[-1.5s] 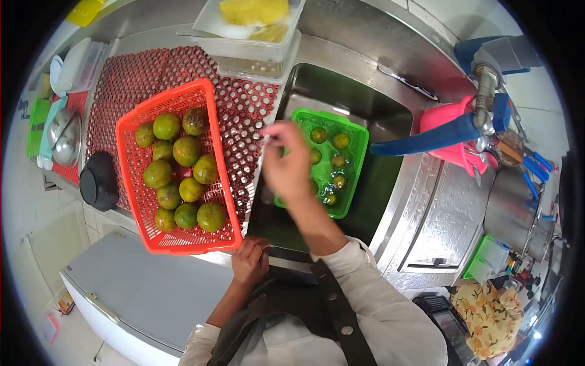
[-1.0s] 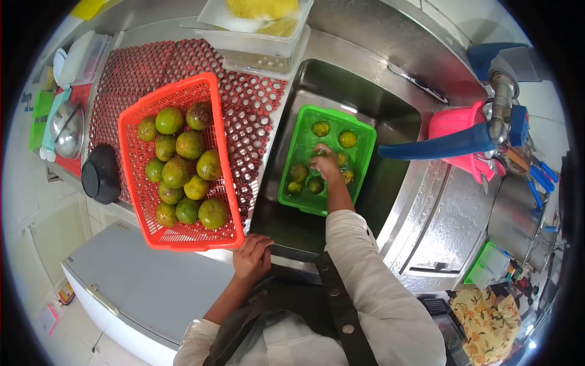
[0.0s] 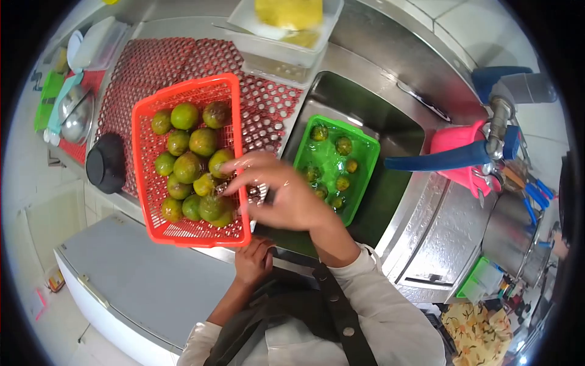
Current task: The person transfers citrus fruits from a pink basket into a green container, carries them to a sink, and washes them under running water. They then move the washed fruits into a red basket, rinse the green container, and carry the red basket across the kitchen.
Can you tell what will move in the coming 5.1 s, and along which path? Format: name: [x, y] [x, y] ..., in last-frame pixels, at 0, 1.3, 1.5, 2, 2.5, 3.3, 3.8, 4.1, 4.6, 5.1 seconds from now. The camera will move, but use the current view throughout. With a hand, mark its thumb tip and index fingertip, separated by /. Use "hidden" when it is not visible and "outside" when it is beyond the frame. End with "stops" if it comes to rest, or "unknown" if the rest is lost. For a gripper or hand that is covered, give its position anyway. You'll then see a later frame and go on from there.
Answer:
green citrus fruit: [213, 206] [227, 191] stops
green citrus fruit: hidden [329, 172] [302, 155] [153, 146] stops
green citrus fruit: hidden hidden hidden [346, 160] [342, 150] [336, 162] [338, 156] [337, 157] [309, 158] [186, 198]
right hand: [257, 192]/[248, 180] [331, 150]/[318, 164] [292, 164]/[282, 142] [302, 158]/[307, 147] [349, 143]/[341, 143] [332, 150]/[337, 154] [345, 144]/[339, 144] [338, 143]/[336, 146] [308, 165]/[295, 149] [296, 157]/[297, 148]

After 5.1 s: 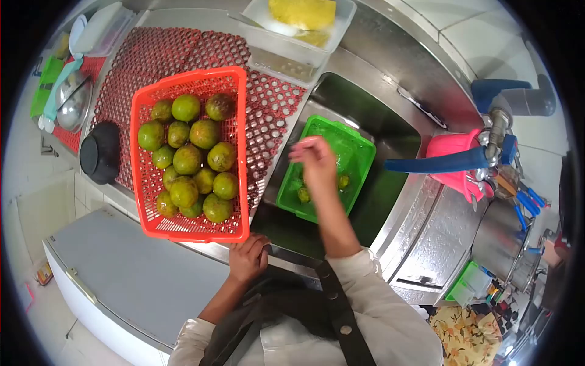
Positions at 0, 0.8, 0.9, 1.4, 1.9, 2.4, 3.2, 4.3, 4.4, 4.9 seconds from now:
green citrus fruit: hidden [324, 163] [327, 157] [329, 161] [327, 159] [324, 166] [327, 168] [263, 167] [186, 201] [204, 174]
green citrus fruit: hidden hidden hidden hidden hidden hidden hidden hidden [322, 190] [336, 181]
right hand: [297, 154]/[298, 146] [329, 150]/[323, 151] [331, 148]/[326, 148] [334, 144]/[328, 148] [316, 158]/[326, 151] [315, 162]/[322, 160] [323, 147]/[330, 157] [248, 186]/[240, 157] [192, 214]/[171, 190] [330, 183]/[336, 170]

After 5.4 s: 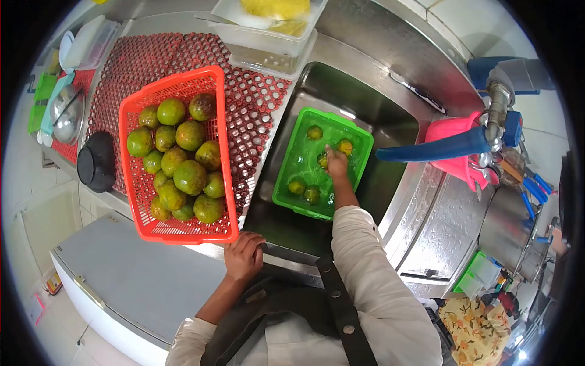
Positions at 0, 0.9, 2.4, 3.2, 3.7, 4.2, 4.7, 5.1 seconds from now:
green citrus fruit: [324, 161] [309, 152] [326, 158] [204, 126] stops
green citrus fruit: [296, 187] [296, 187] [296, 187] [296, 187] [290, 183] [303, 172] [296, 171] [298, 166]
green citrus fruit: [312, 195] [312, 195] [312, 195] [312, 195] [312, 195] [323, 174] [318, 179] [321, 170]
left hand: [257, 245]/[261, 240] [256, 246]/[259, 241] [255, 249]/[258, 241] [254, 249]/[258, 242] [255, 248]/[259, 241] [316, 181]/[308, 162] [315, 164]/[309, 167] [309, 157]/[305, 159]
right hand: [325, 149]/[325, 159] [311, 148]/[319, 142] [326, 147]/[322, 147] [281, 138]/[284, 124] [284, 182]/[289, 177] [311, 181]/[316, 167] [318, 165]/[318, 168] [326, 155]/[321, 157]

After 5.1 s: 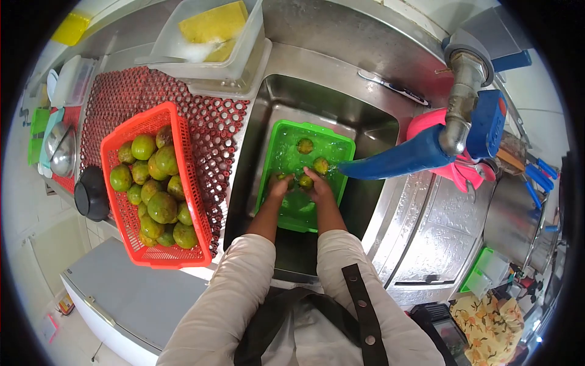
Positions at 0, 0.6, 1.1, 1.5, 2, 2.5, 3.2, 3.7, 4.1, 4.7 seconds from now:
green citrus fruit: [282, 180] [279, 179] [287, 182] [225, 195] [114, 221] [129, 219] stops
green citrus fruit: [306, 181] [305, 177] [306, 186] [249, 186] [126, 189] [137, 176] stops
green citrus fruit: [320, 166] [320, 166] [320, 166] [320, 166] [320, 166] [324, 177] [296, 181] [316, 185] [280, 165] [145, 137]
left hand: [290, 170]/[288, 172] [293, 168]/[291, 174] [308, 182]/[301, 181] [296, 207]/[291, 195] [118, 233]/[100, 222] [150, 259]/[148, 254] [148, 262]/[146, 258] [131, 257]/[129, 253] [128, 261]/[125, 258] [138, 263]/[137, 260]
right hand: [308, 167]/[304, 168] [313, 163]/[305, 167] [308, 169]/[305, 173] [307, 193]/[312, 182] [117, 220]/[109, 193] [314, 181]/[318, 170] [290, 173]/[291, 176] [309, 171]/[310, 176] [259, 149]/[277, 152] [292, 160]/[303, 154]

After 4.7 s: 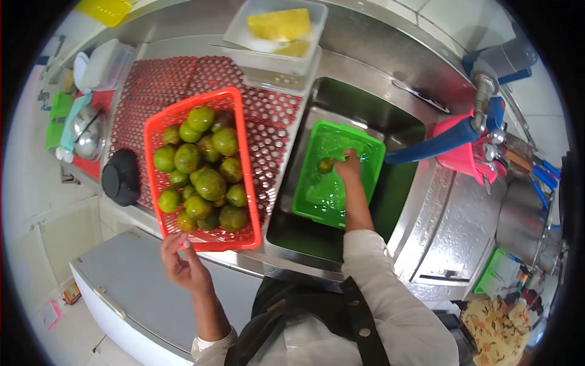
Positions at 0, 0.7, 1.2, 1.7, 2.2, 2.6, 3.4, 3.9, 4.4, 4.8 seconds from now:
green plastic tub: [338, 174] [338, 174] [338, 174] [338, 174] [338, 174] [338, 174] [340, 176] [342, 188] [350, 188] [360, 203]
green citrus fruit: [325, 166] [340, 161] [354, 162] [345, 170] [269, 188] hidden hidden hidden hidden hidden
left hand: [187, 240]/[186, 236] [287, 254]/[289, 252] [299, 251]/[302, 247] [299, 252]/[302, 248] [260, 297]/[265, 291] [163, 288]/[163, 280] [174, 293]/[176, 291] [172, 309]/[174, 313] [140, 317]/[142, 324] [144, 326]/[148, 337]
right hand: [330, 157]/[340, 152] [346, 153]/[335, 153] [343, 156]/[348, 159] [343, 159]/[342, 158] [280, 183]/[281, 169] [219, 205]/[218, 180] [324, 224]/[323, 222] [346, 190]/[339, 175] [412, 213]/[398, 211] [419, 250]/[403, 239]

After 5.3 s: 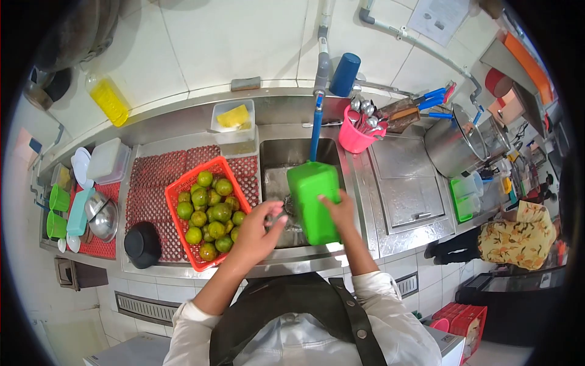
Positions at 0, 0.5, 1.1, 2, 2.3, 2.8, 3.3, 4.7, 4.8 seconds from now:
green plastic tub: [315, 201] [310, 195] [317, 188] [306, 187] [308, 183] [319, 186] [317, 218] [121, 208] [119, 219]
left hand: [282, 218]/[279, 205] [280, 207]/[279, 201] [284, 206]/[282, 196] [281, 210]/[276, 200] [283, 205]/[278, 195] [289, 208]/[284, 196] [285, 232]/[287, 230] [116, 269]/[110, 256] [115, 276]/[107, 264]
right hand: [322, 199]/[326, 194] [310, 215]/[318, 208] [313, 100]/[324, 103] [308, 162]/[304, 163] [303, 153]/[302, 158] [354, 171]/[354, 162] [329, 99]/[313, 90] [244, 214]/[240, 200] [244, 215]/[237, 204]

